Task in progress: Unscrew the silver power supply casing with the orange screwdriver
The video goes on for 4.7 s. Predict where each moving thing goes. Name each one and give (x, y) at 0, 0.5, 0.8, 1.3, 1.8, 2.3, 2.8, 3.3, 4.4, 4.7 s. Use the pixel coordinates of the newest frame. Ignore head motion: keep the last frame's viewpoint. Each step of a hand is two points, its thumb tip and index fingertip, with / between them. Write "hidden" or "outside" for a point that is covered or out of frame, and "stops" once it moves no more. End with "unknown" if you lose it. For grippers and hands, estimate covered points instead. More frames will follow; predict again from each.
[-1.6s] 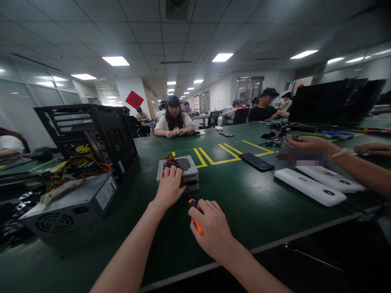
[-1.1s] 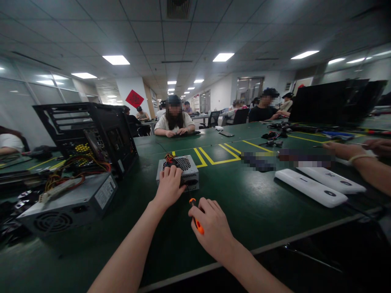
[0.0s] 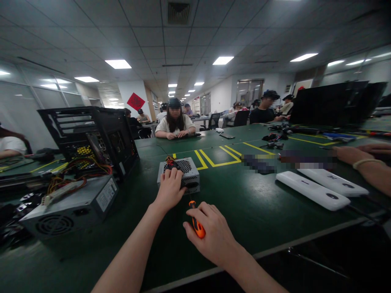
orange and black screwdriver: (196, 220) (197, 219) (198, 220) (198, 220) (197, 221) (197, 220) (199, 215) (198, 217) (199, 215) (202, 209)
right hand: (191, 222)/(189, 215) (193, 218)/(191, 217) (196, 218)/(193, 219) (196, 219)/(192, 220) (197, 219)/(192, 217) (196, 219)/(191, 216) (197, 214)/(195, 210) (196, 214)/(192, 212) (194, 216)/(193, 212) (199, 210)/(196, 204)

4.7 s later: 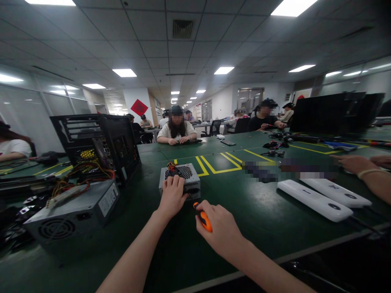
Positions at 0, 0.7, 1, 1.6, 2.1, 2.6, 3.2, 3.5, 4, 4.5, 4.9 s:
orange and black screwdriver: (202, 216) (199, 222) (199, 221) (199, 223) (197, 225) (203, 217) (203, 220) (204, 218) (232, 217) (241, 216) (244, 215)
left hand: (186, 193)/(184, 182) (185, 193)/(184, 183) (185, 193)/(185, 183) (185, 192)/(185, 183) (185, 192)/(185, 184) (185, 190)/(184, 182) (184, 189)/(184, 183) (184, 188)/(186, 179) (188, 200)/(190, 202) (193, 200)/(196, 201) (211, 202)/(211, 201)
right hand: (200, 217)/(197, 211) (200, 220)/(195, 217) (196, 220)/(195, 219) (194, 224)/(192, 217) (193, 222)/(190, 221) (202, 217)/(198, 215) (202, 221)/(197, 218) (203, 220)/(197, 216) (228, 218)/(225, 214) (236, 216)/(233, 214) (240, 213)/(238, 212)

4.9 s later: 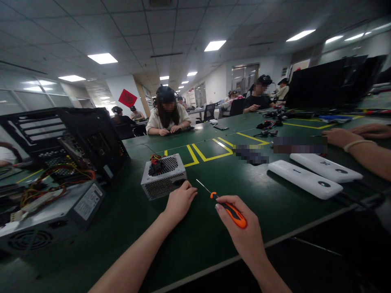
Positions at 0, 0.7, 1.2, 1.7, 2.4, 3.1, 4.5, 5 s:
orange and black screwdriver: (225, 207) (218, 227) (214, 226) (217, 217) (219, 212) (218, 214) (184, 214) (184, 215)
left hand: (196, 193)/(198, 191) (186, 180)/(188, 183) (185, 182)/(188, 184) (186, 184)/(189, 185) (189, 187)/(196, 194) (187, 186)/(192, 190) (178, 194)/(182, 189) (174, 198)/(178, 197)
right hand: (220, 206)/(218, 205) (215, 229)/(208, 224) (211, 228)/(203, 223) (213, 219)/(208, 217) (214, 212)/(213, 212) (212, 215)/(211, 216) (183, 217)/(178, 215) (183, 218)/(176, 215)

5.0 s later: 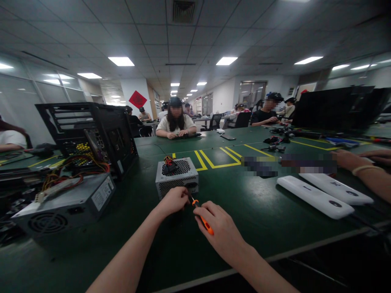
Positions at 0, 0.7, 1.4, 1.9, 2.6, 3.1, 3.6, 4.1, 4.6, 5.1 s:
orange and black screwdriver: (202, 216) (200, 213) (193, 219) (197, 221) (194, 226) stops
left hand: (188, 200)/(191, 199) (183, 188)/(185, 173) (186, 189)/(184, 173) (186, 188)/(184, 173) (187, 192)/(185, 175) (186, 192)/(185, 175) (183, 191)/(186, 176) stops
right hand: (201, 219)/(194, 216) (199, 221)/(197, 202) (193, 206)/(185, 209) (192, 204)/(193, 208) (192, 208)/(188, 215) (190, 210)/(189, 213) (192, 210)/(186, 214) (194, 210)/(189, 213) (194, 208)/(186, 210) (192, 206)/(190, 211)

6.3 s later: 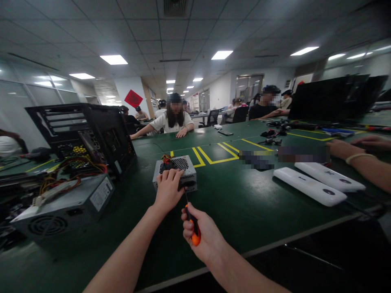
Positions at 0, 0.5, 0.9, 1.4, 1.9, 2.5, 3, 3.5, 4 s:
orange and black screwdriver: (192, 220) (191, 221) (188, 219) (200, 215) (197, 215) (193, 214) (192, 217) (200, 215) (203, 216)
right hand: (189, 204)/(187, 208) (189, 202)/(186, 207) (187, 208)/(182, 208) (196, 209)/(197, 204) (192, 209)/(183, 206) (188, 219)/(187, 203) (185, 216)/(182, 212) (198, 227)/(194, 225) (203, 224)/(199, 219)

